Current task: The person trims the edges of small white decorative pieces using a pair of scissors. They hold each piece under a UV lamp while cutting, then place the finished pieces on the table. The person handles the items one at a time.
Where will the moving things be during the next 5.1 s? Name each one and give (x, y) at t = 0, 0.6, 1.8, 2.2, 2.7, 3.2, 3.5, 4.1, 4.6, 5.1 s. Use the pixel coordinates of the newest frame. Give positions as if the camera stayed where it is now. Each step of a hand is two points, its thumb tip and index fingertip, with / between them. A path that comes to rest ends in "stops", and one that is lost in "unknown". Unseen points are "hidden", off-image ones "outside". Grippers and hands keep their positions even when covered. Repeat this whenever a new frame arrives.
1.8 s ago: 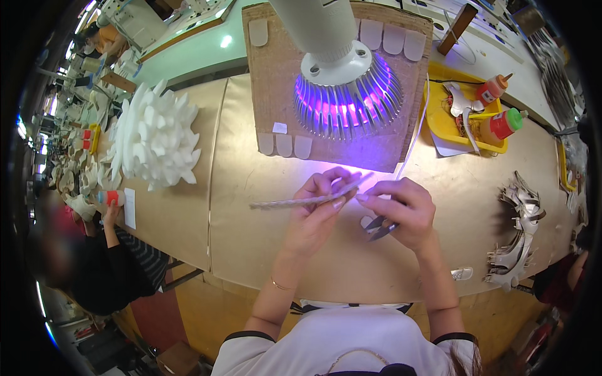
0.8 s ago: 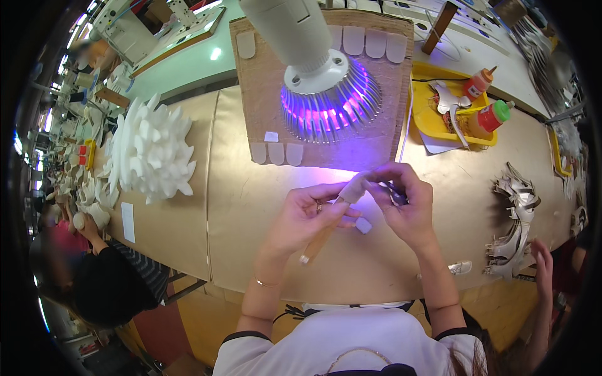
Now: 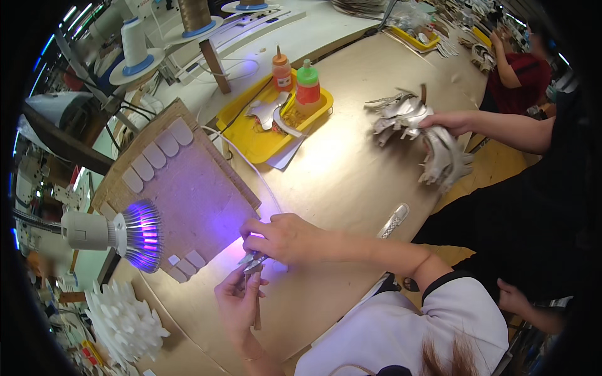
black thread snips: (254, 262) (276, 259) (277, 200) (264, 236) (275, 224) (322, 196) (371, 205) (342, 214) (264, 186) (281, 237)
braided strap with white tab: (254, 287) (245, 269) (226, 276) (241, 275) (242, 276) (223, 319) stops
braided strap with white tab: (392, 222) (392, 222) (392, 222) (392, 222) (392, 222) (392, 222) (392, 222) (332, 234) (234, 241) (245, 256)
left hand: (254, 272)/(254, 260) (253, 249)/(252, 239) (231, 253)/(234, 242) (253, 253)/(252, 238) (248, 261)/(248, 245) (246, 308)/(234, 305) (275, 299)/(266, 299) (303, 261)/(276, 248) (243, 259)/(238, 252) (213, 259)/(212, 242)
right hand: (263, 253)/(253, 245) (278, 251)/(265, 248) (269, 217)/(277, 204) (255, 242)/(247, 233) (255, 226)/(261, 225) (312, 206)/(315, 194) (370, 232)/(367, 206) (325, 233)/(329, 226) (236, 204)/(234, 184) (263, 256)/(250, 249)

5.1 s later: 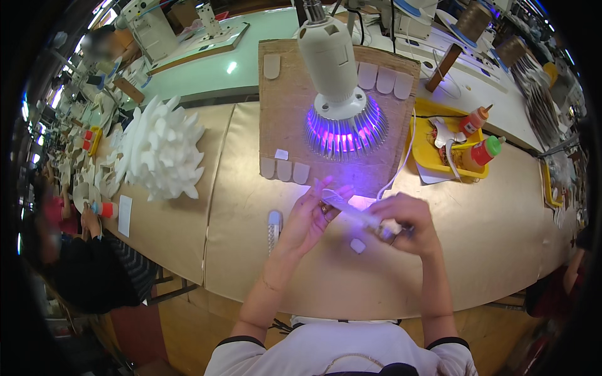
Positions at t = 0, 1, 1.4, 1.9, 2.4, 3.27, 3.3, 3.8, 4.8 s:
black thread snips: (404, 229) (418, 180) (380, 212) (386, 215) (396, 179) (374, 198) (371, 199) (372, 205) (371, 217)
braided strap with white tab: (357, 213) (337, 212) (345, 214) (358, 220) (321, 183) (343, 184) (342, 185) (337, 183) (343, 185)
left hand: (326, 189)/(331, 176) (341, 204)/(335, 179) (338, 198)/(334, 181) (339, 211)/(341, 189) (315, 187)/(314, 173) (336, 201)/(330, 181) (336, 201)/(330, 181) (332, 200)/(329, 183) (335, 207)/(336, 195)
right hand: (373, 227)/(375, 214) (388, 177)/(395, 168) (352, 214)/(359, 196) (390, 215)/(378, 205) (389, 190)/(396, 156) (366, 206)/(372, 186) (365, 207)/(371, 185) (369, 214)/(371, 190) (370, 222)/(367, 204)

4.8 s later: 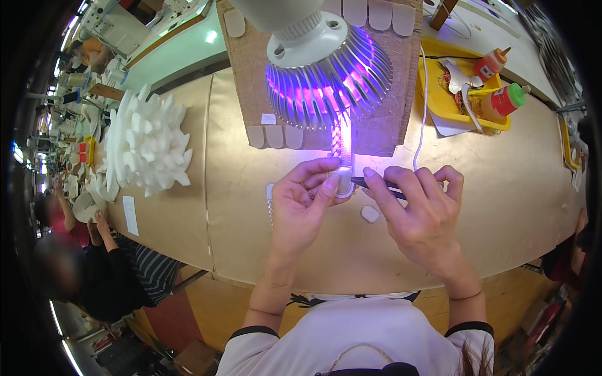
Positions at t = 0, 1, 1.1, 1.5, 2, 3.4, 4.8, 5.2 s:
black thread snips: (381, 187) (371, 195) (371, 196) (367, 200) (368, 202) (349, 199) (349, 172) (360, 163)
braided strap with white tab: (342, 150) (322, 157) (324, 157) (319, 159) (310, 158) (310, 164) (328, 149) (327, 150)
left hand: (336, 178)/(336, 162) (319, 186)/(316, 169) (320, 189)/(317, 172) (316, 191)/(314, 173) (311, 189)/(307, 174) (309, 197)/(305, 185) (330, 172)/(323, 166) (335, 165)/(326, 151)
right hand: (380, 193)/(374, 172) (371, 199)/(363, 175) (371, 202)/(363, 178) (370, 205)/(365, 179) (372, 206)/(372, 182) (363, 207)/(360, 185) (348, 180)/(345, 168) (353, 170)/(349, 159)

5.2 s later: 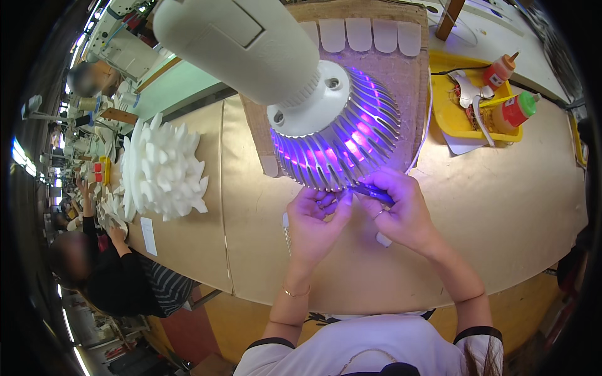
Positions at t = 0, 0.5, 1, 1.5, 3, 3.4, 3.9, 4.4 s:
black thread snips: (373, 193) (369, 193) (370, 196) (367, 200) (353, 210) (355, 201) (396, 188) (378, 201)
braided strap with white tab: (340, 181) (339, 182) (338, 184) (337, 174) (326, 181) (326, 182) (353, 170) (341, 177)
left hand: (347, 195)/(339, 181) (340, 194)/(332, 181) (340, 196)/(333, 190) (345, 201)/(335, 197) (333, 207)/(323, 207) (330, 207)/(323, 206) (361, 215)/(352, 203) (339, 211)/(337, 191)
right hand: (366, 200)/(361, 188) (354, 200)/(354, 182) (373, 204)/(371, 181) (376, 209)/(373, 185) (367, 221)/(364, 197) (362, 212)/(367, 194) (371, 195)/(368, 187) (356, 202)/(359, 187)

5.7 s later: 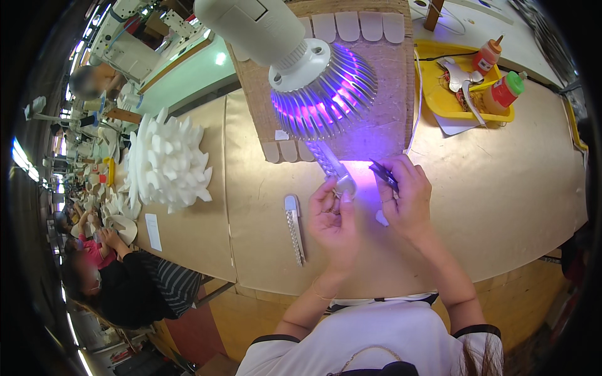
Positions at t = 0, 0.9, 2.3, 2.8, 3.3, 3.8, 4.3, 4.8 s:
black thread snips: (385, 176) (383, 191) (364, 197) (361, 188) (366, 176) (356, 182) stops
braided strap with white tab: (326, 161) (315, 162) (323, 163) (324, 164) (340, 155) (339, 154) (340, 152) (351, 147)
left hand: (348, 196)/(334, 177) (350, 203)/(340, 197) (325, 189)/(322, 182) (315, 177)/(320, 170) (327, 178)/(332, 165) (329, 186)/(331, 158) (325, 190)/(327, 157) (330, 191)/(333, 158)
right hand: (371, 183)/(378, 167) (364, 189)/(369, 184) (375, 201)/(368, 182) (356, 198)/(361, 173) (353, 183)/(349, 177) (343, 186)/(341, 177) (362, 201)/(365, 173) (358, 197)/(365, 178)

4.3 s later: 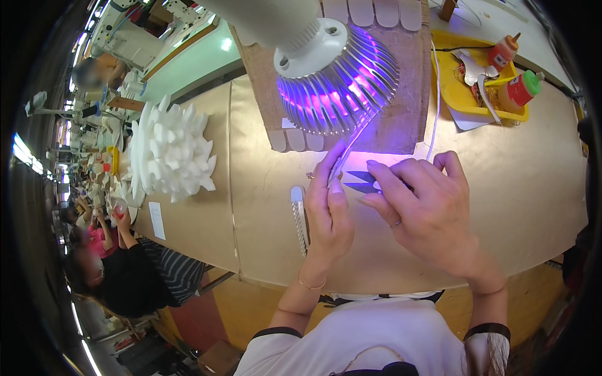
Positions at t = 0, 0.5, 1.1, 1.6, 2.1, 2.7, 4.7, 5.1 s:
black thread snips: (368, 182) (363, 181) (362, 187) (361, 187) (364, 187) (362, 186) (539, 154) (399, 172)
braided strap with white tab: (350, 144) (362, 139) (366, 140) (373, 144) (364, 143) (372, 156) (325, 199) (366, 196)
left hand: (333, 183)/(336, 148) (339, 185)/(343, 149) (344, 192)/(346, 155) (341, 190)/(350, 156) (346, 191)/(346, 153) (343, 189)/(349, 160) (301, 157)/(303, 136) (347, 153)/(360, 141)
right hand: (372, 198)/(377, 168) (368, 193)/(377, 173) (368, 200)/(375, 182) (367, 195)/(373, 180) (372, 199)/(376, 178) (370, 194)/(376, 177) (502, 129)/(517, 94) (404, 186)/(401, 155)

